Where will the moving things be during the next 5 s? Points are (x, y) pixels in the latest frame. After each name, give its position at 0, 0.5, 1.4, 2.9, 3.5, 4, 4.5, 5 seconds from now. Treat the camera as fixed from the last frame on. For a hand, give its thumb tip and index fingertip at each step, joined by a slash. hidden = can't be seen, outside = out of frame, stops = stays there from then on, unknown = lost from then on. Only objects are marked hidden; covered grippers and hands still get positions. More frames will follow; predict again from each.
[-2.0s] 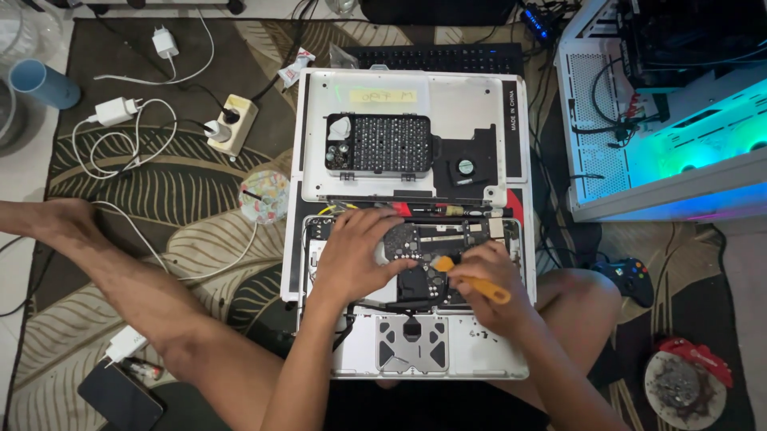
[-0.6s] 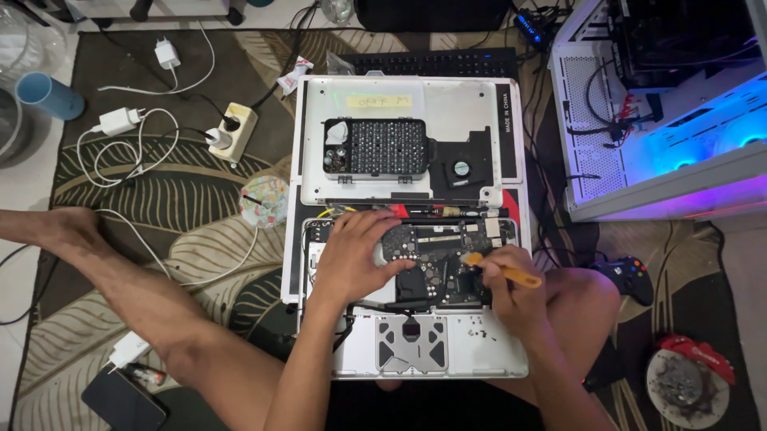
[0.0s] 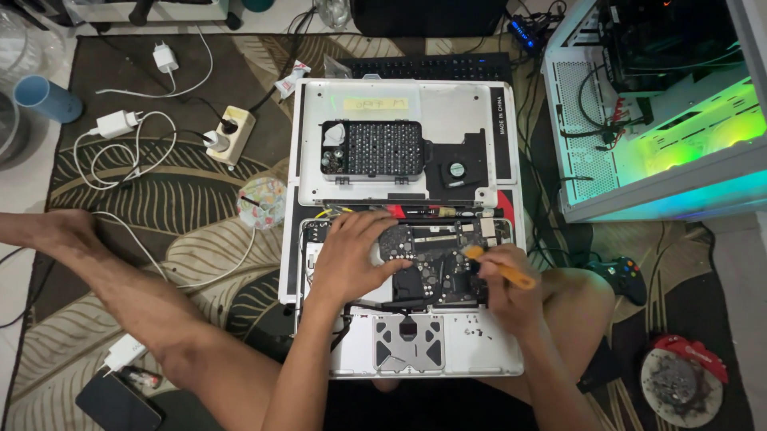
small orange-handled brush: (499, 267) (503, 269) (504, 260) (514, 263) (517, 257) (528, 277) (520, 272) (518, 272)
left hand: (405, 269)/(397, 224) (406, 269)/(396, 223) (406, 269)/(397, 223) (409, 271)/(398, 225) (415, 265)/(404, 225) (428, 267)/(411, 229) stops
right hand: (486, 259)/(477, 263) (494, 261)/(481, 267) (497, 253)/(484, 263) (504, 255)/(490, 269) (504, 248)/(493, 253) (515, 269)/(505, 273) (511, 266)/(501, 270) (509, 266)/(494, 272)

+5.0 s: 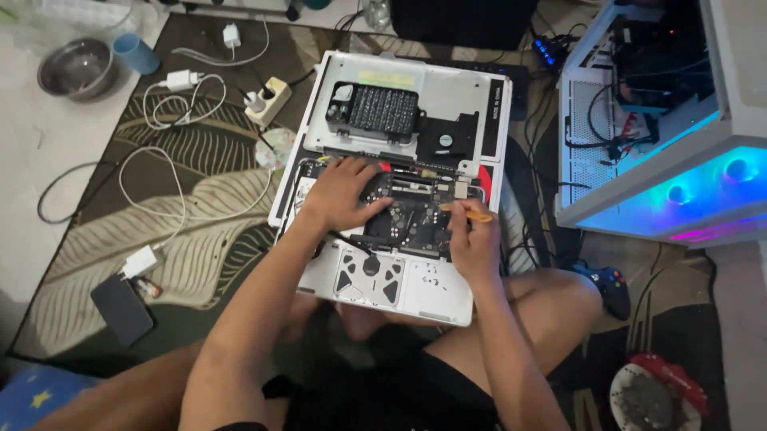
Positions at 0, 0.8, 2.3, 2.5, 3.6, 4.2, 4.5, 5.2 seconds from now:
small orange-handled brush: (466, 213) (464, 209) (468, 210) (471, 211) (480, 207) (480, 214) (482, 217) (473, 213)
right hand: (456, 204)/(446, 213) (457, 201)/(448, 209) (466, 200)/(450, 208) (465, 201)/(451, 207) (487, 195)/(463, 204) (484, 202)/(462, 211) (477, 207)/(460, 216) (464, 200)/(451, 212)

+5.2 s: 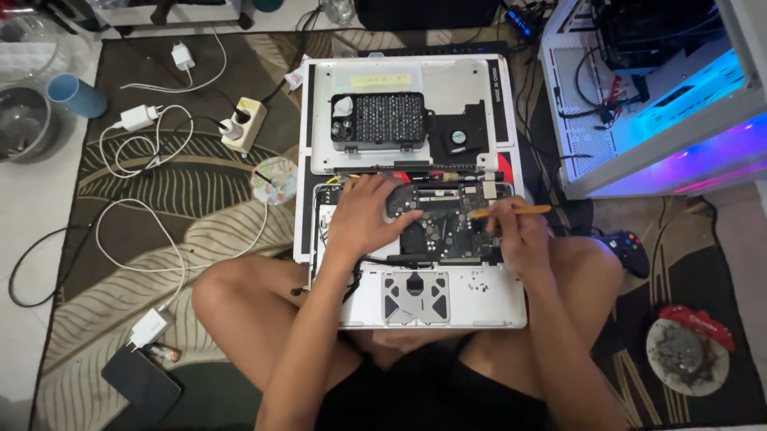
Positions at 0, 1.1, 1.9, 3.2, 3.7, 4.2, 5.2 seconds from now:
small orange-handled brush: (511, 211) (499, 200) (497, 205) (435, 194) (442, 200) stops
right hand: (500, 200)/(485, 213) (488, 191)/(486, 204) (487, 198)/(481, 219) (422, 200)/(435, 212) (427, 200)/(436, 215) (426, 200)/(434, 211) (422, 206)/(433, 217)

